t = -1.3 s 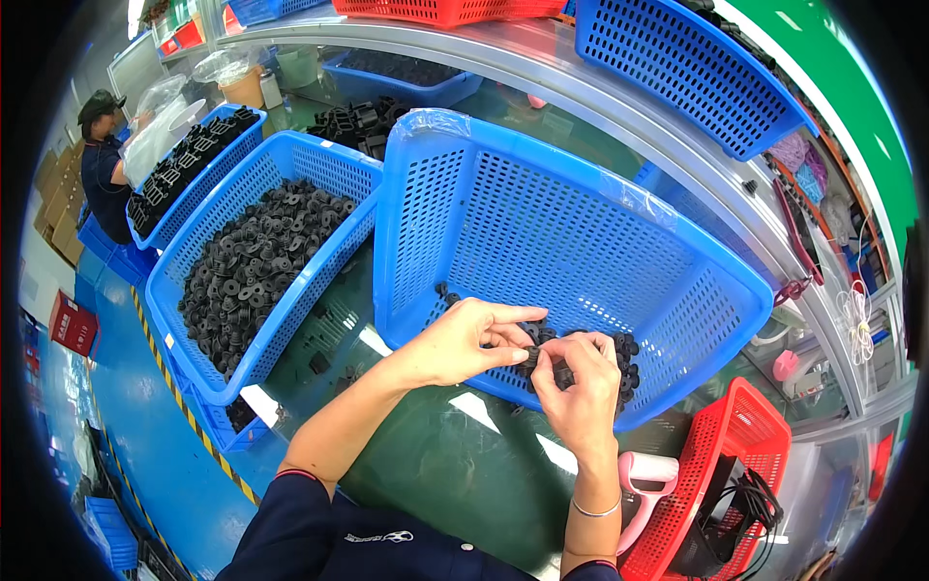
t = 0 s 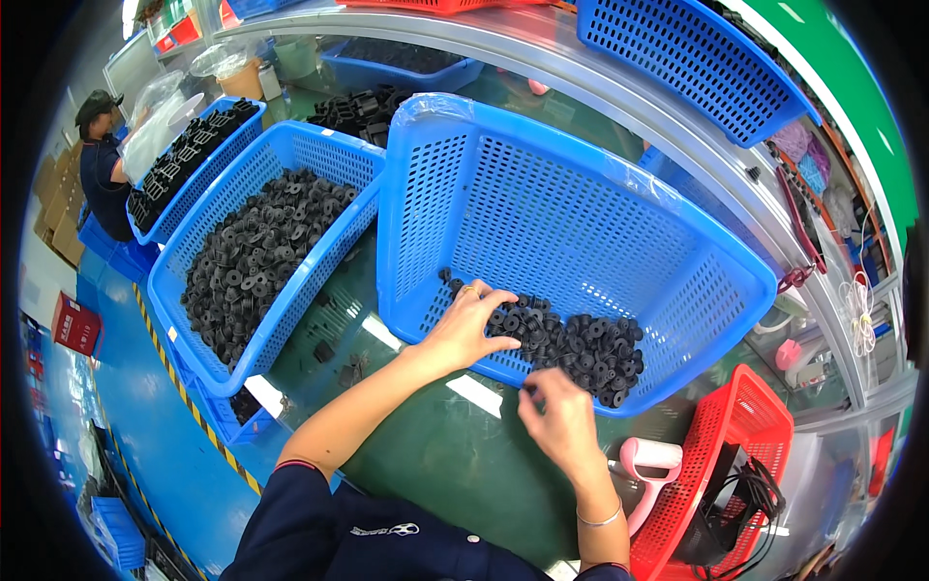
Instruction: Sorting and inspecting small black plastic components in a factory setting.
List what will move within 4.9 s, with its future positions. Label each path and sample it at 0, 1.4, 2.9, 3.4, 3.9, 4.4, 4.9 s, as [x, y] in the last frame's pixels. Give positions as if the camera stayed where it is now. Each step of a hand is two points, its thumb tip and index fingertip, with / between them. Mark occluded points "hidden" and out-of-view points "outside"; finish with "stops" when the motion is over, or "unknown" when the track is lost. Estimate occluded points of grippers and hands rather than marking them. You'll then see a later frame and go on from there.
handful of black plastic grommets: [501, 320] [491, 328] [251, 273] hidden hidden hidden hidden
small black plastic grommet: hidden hidden [458, 291] [455, 276] [468, 341] [470, 359] [464, 359]
left hand: [513, 343]/[511, 300] [482, 305]/[519, 303] [226, 252]/[248, 241] [252, 256]/[240, 210] [460, 354]/[452, 344] [461, 369]/[461, 353] [456, 368]/[465, 356]
right hand: [528, 395]/[531, 383] [570, 313]/[567, 299] [492, 308]/[485, 290] [454, 282]/[459, 271] [477, 348]/[481, 346] [479, 369]/[484, 368] [477, 361]/[480, 355]

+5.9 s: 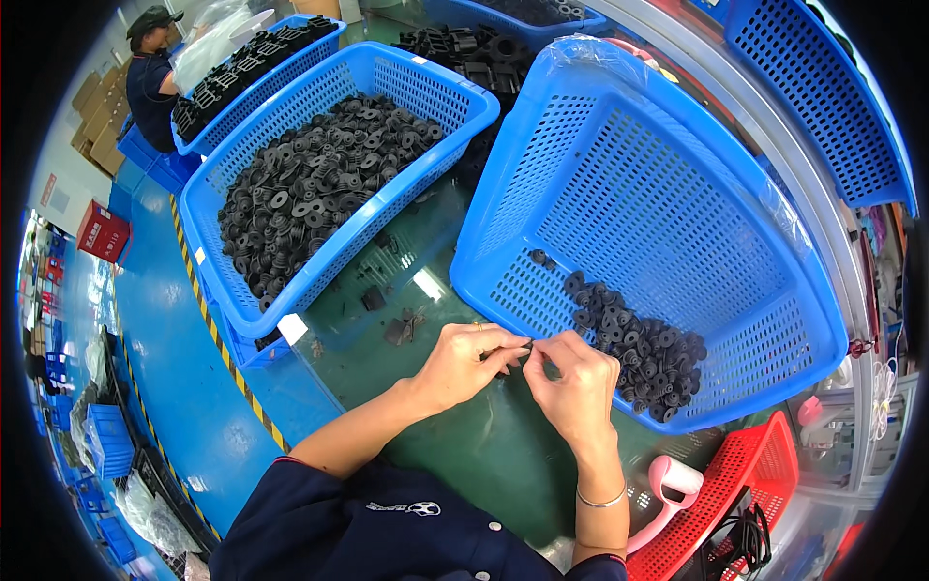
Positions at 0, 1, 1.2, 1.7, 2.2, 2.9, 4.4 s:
handful of black plastic grommets: hidden hidden hidden hidden [565, 283] [566, 315] hidden
left hand: [517, 352]/[527, 337] [509, 377]/[497, 357] [529, 311]/[526, 310] [571, 290]/[559, 254] [580, 271]/[575, 278] [563, 286]/[594, 289] [503, 337]/[512, 293]
right hand: [541, 351]/[544, 347] [589, 310]/[596, 290] [590, 303]/[593, 281] [616, 311]/[621, 291] [626, 311]/[632, 294] [615, 318]/[621, 298] [554, 284]/[562, 273]

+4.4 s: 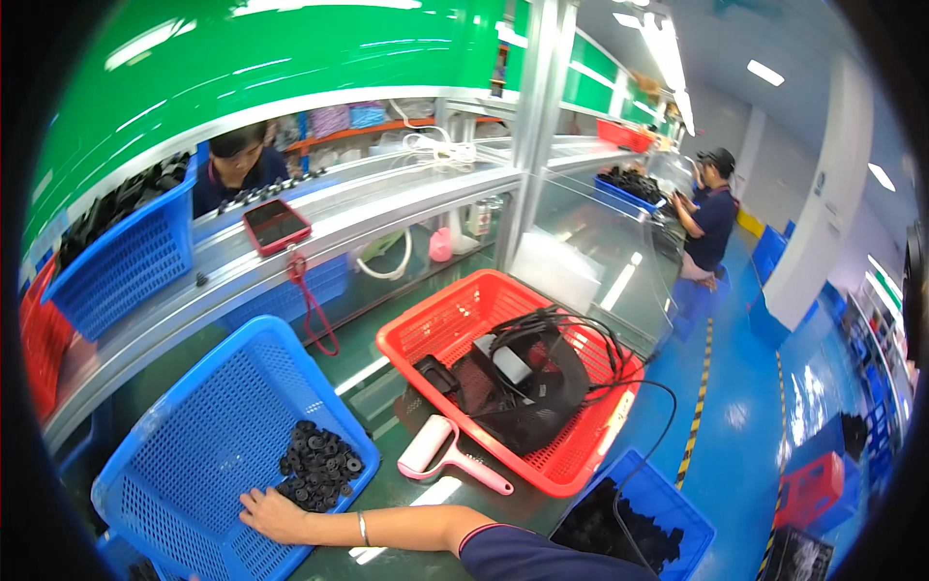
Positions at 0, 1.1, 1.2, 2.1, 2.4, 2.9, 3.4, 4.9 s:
handful of black plastic grommets: hidden [261, 516] [261, 517] [271, 506] [245, 507] [255, 512] [264, 508] outside
left hand: outside [236, 505]/[247, 485] [237, 505]/[249, 484] [236, 510]/[250, 492] [203, 518]/[213, 494] [209, 524]/[223, 486] [218, 544]/[201, 507] unknown
right hand: [259, 524]/[252, 514] [240, 484]/[233, 474] [241, 482]/[234, 472] [271, 449]/[252, 458] [268, 451]/[245, 464] [262, 471]/[244, 484] [261, 477]/[239, 490] [276, 526]/[271, 509]

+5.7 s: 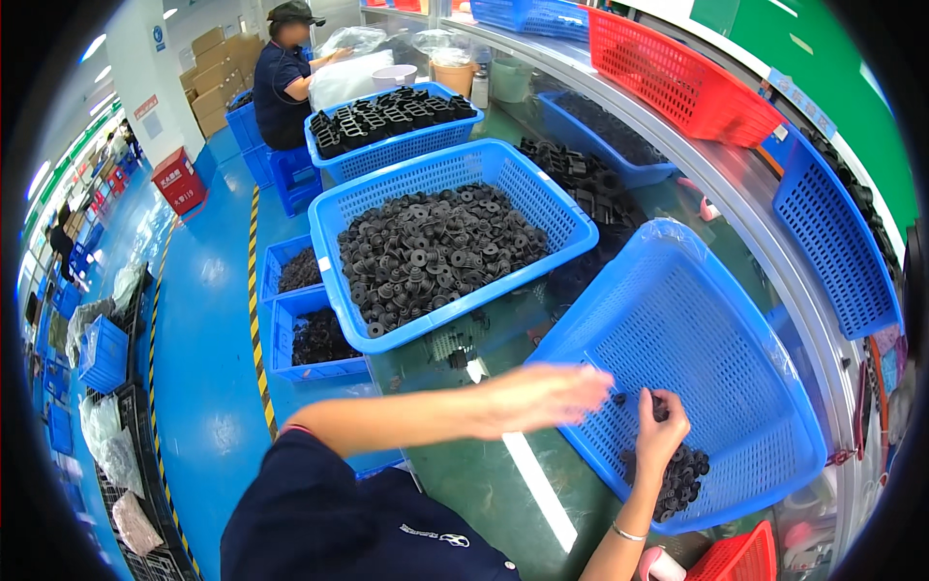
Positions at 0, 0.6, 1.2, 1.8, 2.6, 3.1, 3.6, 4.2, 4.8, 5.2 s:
handful of black plastic grommets: [660, 411] [658, 436] [657, 436] [658, 435] [650, 425] [652, 427] [650, 433] [630, 431] [565, 350] hidden
left hand: [586, 363]/[605, 378] [655, 408]/[669, 419] [651, 393]/[672, 416] [647, 395]/[670, 418] [652, 395]/[673, 392] [641, 408]/[662, 369] [632, 392]/[642, 380] [631, 410]/[647, 413] [569, 318]/[586, 328] [459, 214]/[463, 212]
right hand: [646, 395]/[654, 399] [694, 413]/[693, 403] [711, 434]/[709, 403] [721, 436]/[717, 403] [680, 427]/[663, 400] [672, 428]/[659, 407] [681, 428]/[669, 412] [628, 421]/[633, 410] [667, 434]/[676, 427] [604, 421]/[629, 411]

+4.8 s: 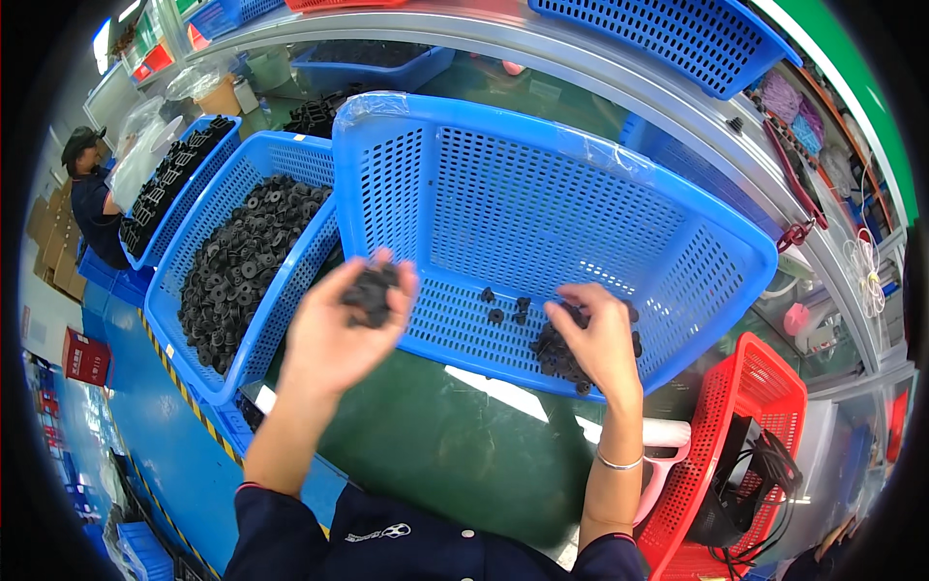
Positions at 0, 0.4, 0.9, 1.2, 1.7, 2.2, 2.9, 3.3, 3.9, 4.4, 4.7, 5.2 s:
handful of black plastic grommets: hidden hidden hidden [503, 307] [495, 329] [487, 314] [544, 314] [554, 312] [553, 313] [546, 313] [525, 322] [511, 311]
left hand: [355, 261]/[379, 258] [221, 237]/[231, 229] [298, 304]/[287, 257] [438, 328]/[456, 313] [493, 303]/[511, 312] [486, 287]/[498, 303] [514, 304]/[538, 304] [507, 297]/[538, 293] [512, 296]/[543, 290] [505, 290]/[534, 282] [504, 291]/[534, 284] [496, 285]/[516, 277]
right hand: [557, 306]/[566, 292] [492, 324]/[512, 300] [491, 311]/[501, 299] [504, 311]/[507, 299] [535, 359]/[565, 319] [530, 328]/[541, 324] [571, 263]/[561, 261] [593, 281]/[573, 250] [599, 280]/[572, 254] [614, 277]/[574, 245] [559, 286]/[525, 261] [632, 278]/[577, 254]

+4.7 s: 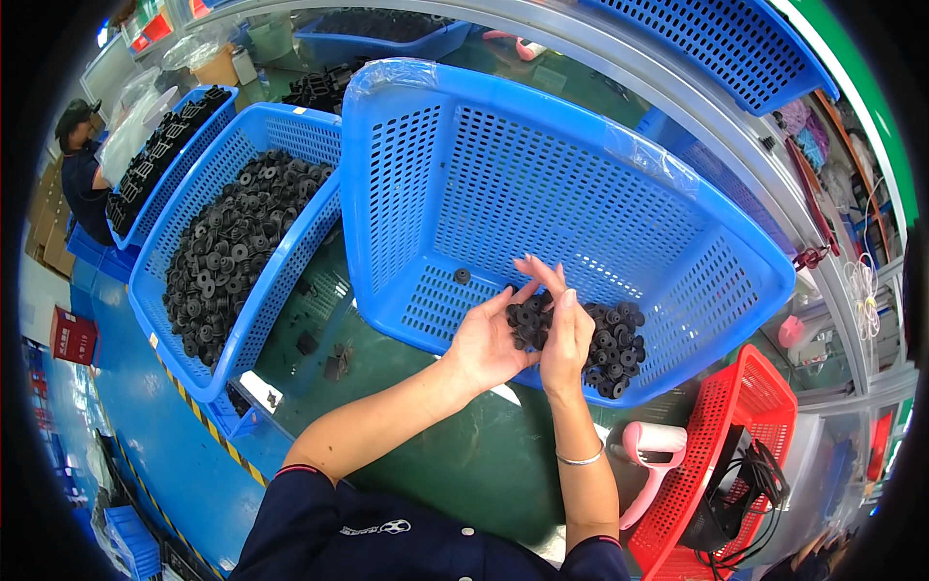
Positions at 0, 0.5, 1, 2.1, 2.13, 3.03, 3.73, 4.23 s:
handful of black plastic grommets: [531, 321] [516, 308] [283, 263] hidden hidden hidden hidden hidden
handful of black plastic grommets: hidden hidden hidden hidden hidden [512, 335] [477, 330] [479, 331]
handful of black plastic grommets: hidden hidden hidden hidden hidden [583, 335] [569, 311] [556, 317]
left hand: [510, 286]/[541, 281] [501, 279]/[524, 273] [256, 228]/[282, 205] [454, 282]/[459, 263] [458, 277]/[462, 260] [515, 301]/[533, 314] [465, 294]/[501, 284] [464, 296]/[504, 289]
right hand: [573, 288]/[537, 258] [649, 286]/[594, 256] [526, 312]/[560, 301] [518, 287]/[530, 283] [535, 282]/[544, 280] [563, 331]/[588, 314] [544, 317]/[561, 306] [537, 325]/[545, 308]

